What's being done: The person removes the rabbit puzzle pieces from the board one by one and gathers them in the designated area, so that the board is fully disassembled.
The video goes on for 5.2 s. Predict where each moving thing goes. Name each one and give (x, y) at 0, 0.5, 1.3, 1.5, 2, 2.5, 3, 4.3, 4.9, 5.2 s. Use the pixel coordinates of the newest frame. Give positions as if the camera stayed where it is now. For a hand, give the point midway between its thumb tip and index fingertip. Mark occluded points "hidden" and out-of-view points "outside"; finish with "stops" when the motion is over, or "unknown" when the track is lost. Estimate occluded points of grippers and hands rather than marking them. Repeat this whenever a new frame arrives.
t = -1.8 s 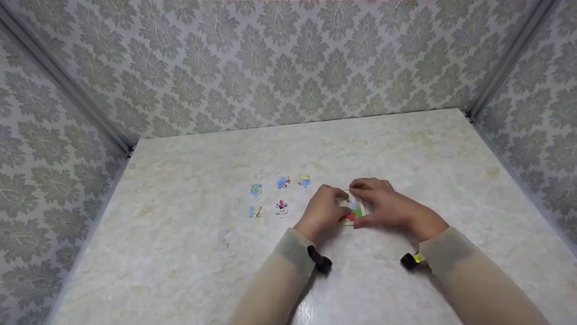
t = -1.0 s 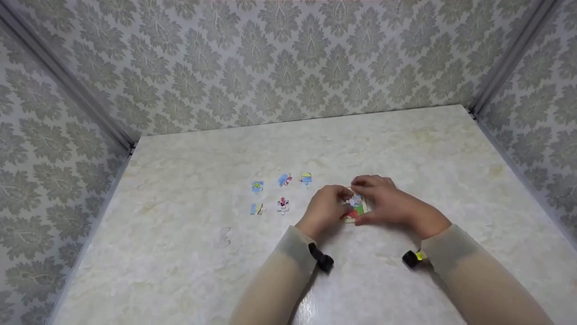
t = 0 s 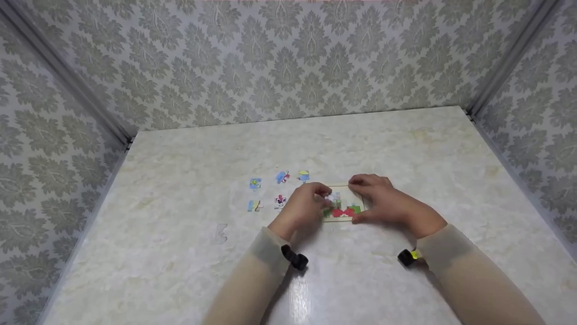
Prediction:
white and pale blue puzzle piece: (334, 200) (307, 202) (304, 200) hidden hidden hidden hidden hidden (304, 202) (304, 202)
green corner puzzle piece: (327, 213) (327, 213) (327, 213) (327, 213) (330, 211) (328, 210) (330, 209) (309, 212) (257, 226) (253, 231)
left hand: (326, 196) (299, 199) (299, 197) (311, 197) (328, 204) (328, 209) (328, 208) (307, 210) (255, 224) (250, 228)

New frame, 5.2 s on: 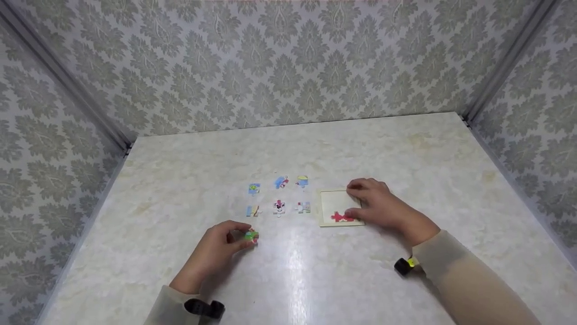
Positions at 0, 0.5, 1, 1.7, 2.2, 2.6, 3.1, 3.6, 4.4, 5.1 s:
red puzzle piece: (340, 217) (340, 217) (340, 217) (340, 217) (340, 218) (342, 217) (341, 218) (340, 218) (324, 219) (282, 233)
left hand: (249, 233) (249, 234) (253, 231) (331, 210) (335, 216) (336, 218) (336, 218) (337, 216) (318, 217) (277, 232)

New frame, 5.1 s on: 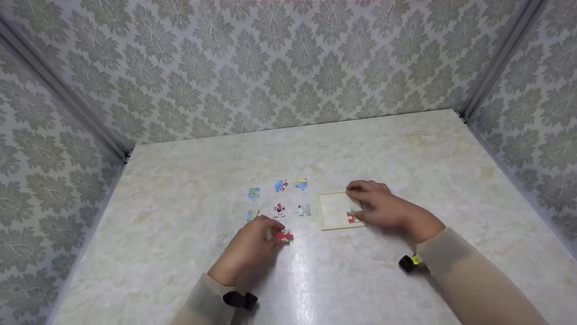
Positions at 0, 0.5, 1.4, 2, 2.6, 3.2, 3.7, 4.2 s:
green and red corner puzzle piece: (353, 217) (353, 217) (353, 217) (353, 217) (354, 214) (349, 213) (334, 219) (314, 233)
left hand: (278, 236) (275, 239) (313, 223) (344, 210) (346, 213) (343, 210) (327, 216) (308, 229)

